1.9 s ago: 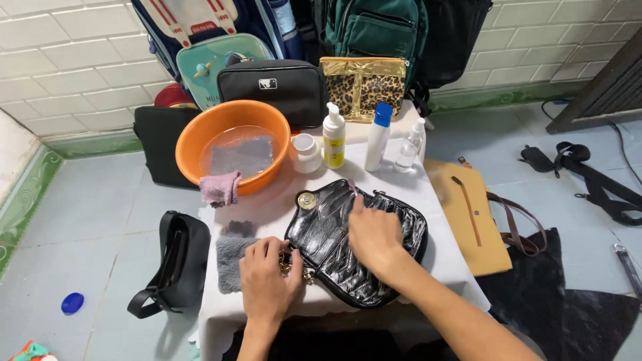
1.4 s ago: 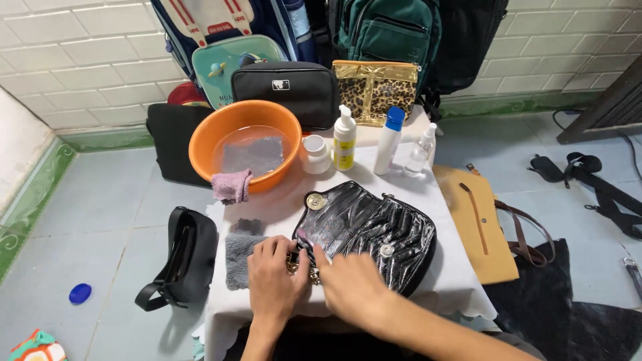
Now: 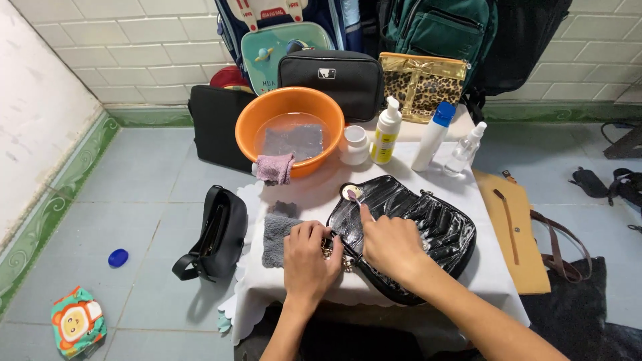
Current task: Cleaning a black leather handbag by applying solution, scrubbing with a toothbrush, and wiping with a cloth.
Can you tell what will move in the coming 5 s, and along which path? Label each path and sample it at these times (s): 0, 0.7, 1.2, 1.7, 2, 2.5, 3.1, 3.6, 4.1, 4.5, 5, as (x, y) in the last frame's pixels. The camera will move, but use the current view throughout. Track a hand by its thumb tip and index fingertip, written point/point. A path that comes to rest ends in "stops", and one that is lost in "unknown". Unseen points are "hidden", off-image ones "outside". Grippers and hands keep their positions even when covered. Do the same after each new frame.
purple toothbrush: (359, 203) (360, 219) (357, 205) (346, 238) (339, 239) (381, 188) (388, 183) (362, 220) (356, 200) (343, 222) (358, 207)
right hand: (370, 242)/(367, 208) (374, 259)/(370, 222) (371, 241)/(363, 211) (369, 267)/(366, 233) (363, 267)/(360, 230) (382, 229)/(386, 189) (391, 225)/(395, 191) (377, 250)/(377, 208) (366, 243)/(364, 204) (355, 252)/(357, 217) (364, 252)/(364, 212)

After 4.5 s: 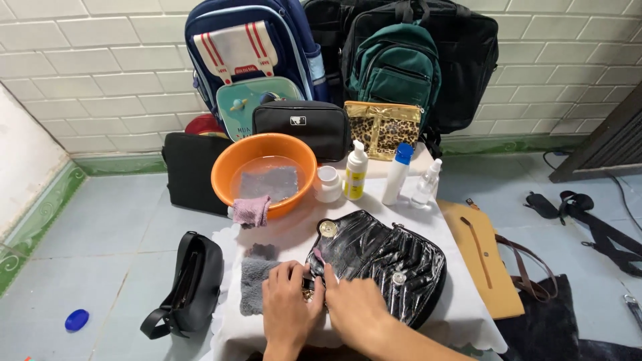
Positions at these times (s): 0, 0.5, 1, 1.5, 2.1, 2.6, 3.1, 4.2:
purple toothbrush: (323, 262) (337, 245) (318, 268) (331, 268) (340, 267) (357, 268) (373, 258) (378, 234)
left hand: (319, 283)/(307, 271) (317, 281)/(306, 273) (317, 282)/(306, 277) (318, 283)/(307, 279) (316, 287)/(304, 258) stops
right hand: (337, 291)/(336, 255) (346, 291)/(343, 250) (338, 297)/(331, 259) (351, 308)/(341, 264) (359, 310)/(351, 267) (374, 304)/(370, 272) (398, 276)/(387, 276) (387, 269)/(381, 240)

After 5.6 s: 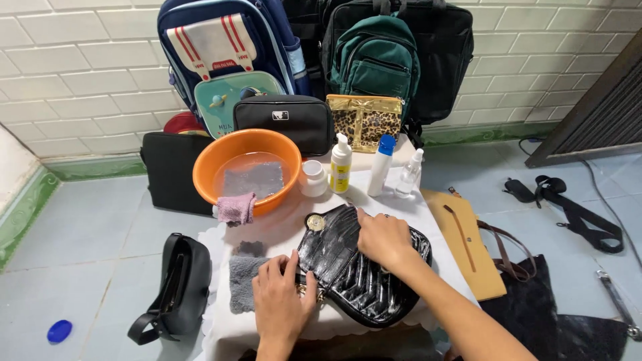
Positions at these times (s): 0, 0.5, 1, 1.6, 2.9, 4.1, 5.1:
purple toothbrush: (356, 209) (341, 228) (335, 253) (398, 237) (394, 271) (367, 268) (357, 295)
left hand: (311, 277)/(295, 253) (312, 278)/(295, 254) (310, 279)/(294, 255) (311, 278)/(293, 256) (333, 304)/(321, 290) (326, 298)/(322, 290) (327, 297)/(323, 289)
right hand: (366, 239)/(358, 220) (360, 248)/(351, 223) (372, 268)/(347, 247) (421, 275)/(400, 248) (427, 305)/(406, 272) (407, 290)/(381, 264) (397, 320)/(365, 297)

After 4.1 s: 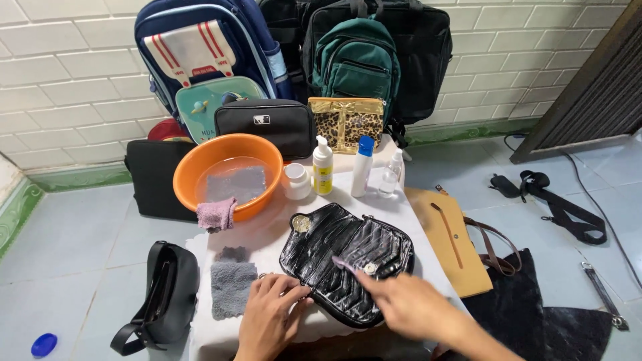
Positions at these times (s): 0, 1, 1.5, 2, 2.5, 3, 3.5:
purple toothbrush: (352, 269) (342, 297) (359, 285) (363, 287) (362, 307) (370, 302) (379, 277)
right hand: (392, 289)/(366, 264) (381, 320)/(350, 298) (398, 320)/(365, 293) (404, 314)/(373, 297) (407, 328)/(372, 305) (404, 331)/(378, 310) (412, 310)/(389, 285)

